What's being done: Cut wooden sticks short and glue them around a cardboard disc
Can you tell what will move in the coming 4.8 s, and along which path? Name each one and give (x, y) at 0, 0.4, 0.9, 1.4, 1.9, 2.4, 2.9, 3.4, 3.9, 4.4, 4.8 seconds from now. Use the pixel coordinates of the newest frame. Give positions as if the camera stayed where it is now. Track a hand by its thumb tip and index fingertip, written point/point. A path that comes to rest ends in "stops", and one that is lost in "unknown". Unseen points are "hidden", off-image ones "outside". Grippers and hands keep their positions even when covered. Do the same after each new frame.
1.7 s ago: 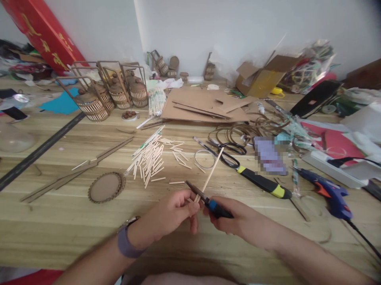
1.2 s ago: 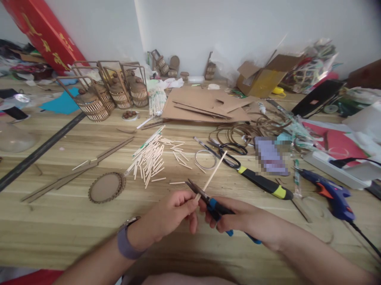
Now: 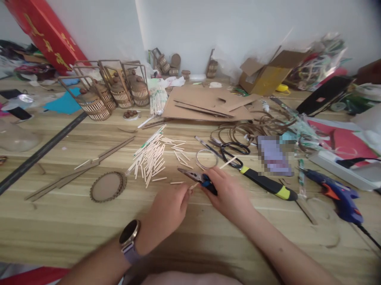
blue-handled pliers: (205, 181) (204, 185) (210, 187) (209, 194) (204, 205) (209, 193) (203, 196) (234, 208) (217, 208) stops
long wooden stick: (213, 173) (215, 179) (213, 178) (211, 181) (212, 179) (185, 169) (189, 172) (200, 180) (205, 188) (206, 189) (208, 190)
short wooden stick: hidden hidden (177, 174) (181, 170) (183, 179) (186, 189) (189, 194) (193, 200) (195, 208) stops
left hand: (189, 190)/(191, 197) (185, 195)/(186, 203) (180, 174)/(181, 179) (181, 172)/(186, 172) (201, 199)/(203, 208) (193, 182)/(194, 189) (200, 188)/(196, 194) (203, 195)/(202, 205) (209, 201)/(206, 216) (209, 206)/(208, 218) (208, 205)/(205, 217)
right hand: (202, 183)/(201, 181) (200, 188)/(202, 188) (206, 189)/(199, 186) (208, 198)/(196, 186) (210, 205)/(197, 193) (194, 198)/(198, 179) (192, 200)/(194, 184) (226, 217)/(223, 217) (215, 225)/(210, 220) (218, 229)/(210, 222) (214, 222)/(212, 224)

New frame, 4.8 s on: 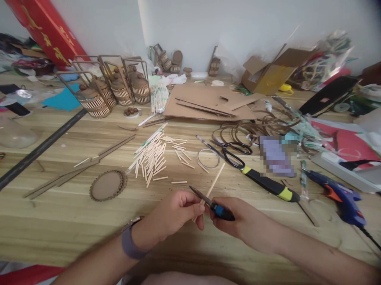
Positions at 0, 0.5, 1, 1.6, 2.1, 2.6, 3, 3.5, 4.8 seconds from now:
blue-handled pliers: (218, 210) (219, 208) (218, 208) (218, 183) (206, 186) (223, 178) (209, 198) (209, 200) (237, 211)
long wooden stick: (210, 191) (211, 186) (212, 187) (198, 176) (209, 184) (211, 184) (196, 202) (195, 201) (196, 186)
short wooden stick: (198, 210) (200, 201) (201, 201) hidden hidden (189, 182) hidden hidden (191, 195)
left hand: (210, 206)/(207, 218) (211, 198)/(209, 213) (212, 199)/(209, 214) (189, 185)/(189, 196) (184, 195)/(186, 201) (193, 182)/(192, 196) (203, 193)/(202, 204) (210, 203)/(202, 209) (202, 190)/(202, 197)
right hand: (215, 224)/(214, 225) (219, 227)/(211, 218) (218, 227)/(214, 219) (213, 184)/(210, 181) (203, 189)/(206, 189) (210, 183)/(214, 187) (205, 203)/(196, 192) (204, 203)/(194, 191) (226, 217)/(220, 217)

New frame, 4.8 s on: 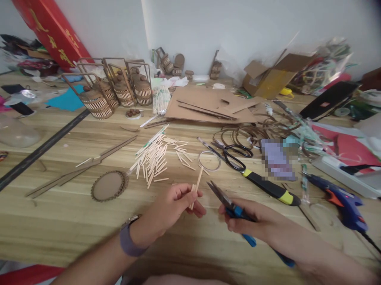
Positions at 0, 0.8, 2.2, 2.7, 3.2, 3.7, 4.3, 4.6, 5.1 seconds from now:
blue-handled pliers: (238, 214) (222, 214) (220, 211) (217, 209) (228, 184) (207, 186) (223, 184) (215, 199) (213, 195)
long wooden stick: (197, 188) (207, 202) (209, 196) (210, 193) (199, 181) (195, 188) (206, 192) (198, 201) (197, 195)
short wooden stick: (192, 197) (199, 211) (200, 202) (200, 201) (190, 186) (194, 188) (199, 191) (190, 184) (190, 187)
left hand: (203, 192)/(203, 199) (212, 208)/(211, 219) (212, 200)/(207, 215) (209, 200)/(203, 217) (191, 187)/(190, 198) (187, 191)/(190, 196) (199, 187)/(199, 204) (198, 181)/(193, 194) (198, 186)/(200, 198)
right hand: (227, 220)/(221, 220) (216, 227)/(211, 224) (213, 227)/(209, 222) (214, 223)/(210, 219) (218, 185)/(215, 179) (202, 186)/(206, 190) (206, 189)/(211, 194) (203, 199)/(203, 202) (201, 195)/(199, 186)

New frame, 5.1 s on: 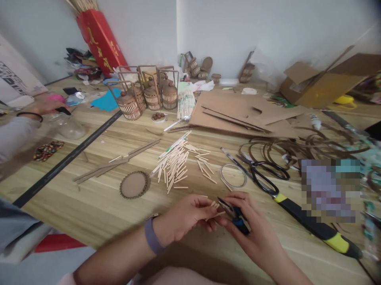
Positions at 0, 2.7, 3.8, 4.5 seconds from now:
blue-handled pliers: (238, 219) outside stops
short wooden stick: (213, 204) (194, 211) hidden hidden
thin pale ring: (233, 176) (233, 176) (247, 175) (259, 178)
left hand: (224, 208)/(222, 217) (188, 229)/(189, 239) (227, 201)/(225, 198) (186, 196)/(196, 195)
right hand: (223, 214)/(222, 204) (286, 222)/(285, 219) (256, 192)/(249, 193) (244, 202)/(238, 197)

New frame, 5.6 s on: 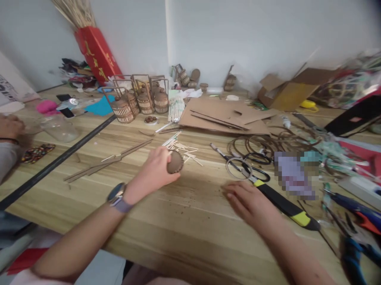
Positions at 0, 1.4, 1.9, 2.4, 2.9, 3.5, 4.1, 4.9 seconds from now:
cardboard disc with corrugated rim: (173, 162) (202, 194) (202, 194) (198, 188) (198, 188) (202, 191) (205, 199) (201, 193)
blue hot glue gun: (362, 212) hidden outside outside (247, 187) (250, 184) (241, 187) (234, 189)
left hand: (175, 172)/(168, 165) (204, 213)/(197, 203) (203, 208)/(195, 203) (190, 175)/(190, 179) (189, 169)/(189, 173) (198, 203)/(208, 180) (209, 196)/(216, 189) (209, 207)/(205, 176)
right hand: (229, 194)/(222, 191) (324, 191)/(322, 200) outside (348, 236)/(340, 239) (237, 186)/(235, 188) (232, 189)/(237, 187) (219, 190)/(228, 190) (217, 192)/(221, 190)

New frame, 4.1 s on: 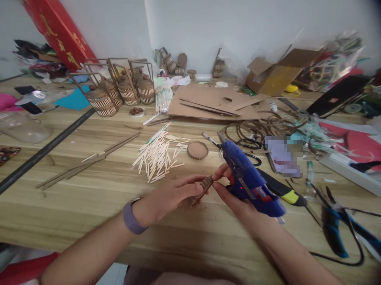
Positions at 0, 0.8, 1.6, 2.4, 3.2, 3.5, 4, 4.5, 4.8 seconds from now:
cardboard disc with corrugated rim: (201, 191) (196, 185) (194, 180) (182, 171) stops
blue hot glue gun: (247, 178) (239, 182) (228, 176) (235, 182) (232, 184) (231, 184) (231, 184) (231, 184) (235, 182)
left hand: (205, 187)/(211, 179) (205, 198)/(199, 166) (204, 193)/(194, 161) (189, 177)/(183, 153) stops
right hand: (215, 180)/(224, 179) (212, 182)/(217, 179) (203, 181)/(211, 178) (221, 191)/(223, 195) (220, 191)/(222, 195) (218, 190)/(219, 194) (218, 190)/(213, 190) (219, 190)/(217, 192) (222, 189)/(227, 197)

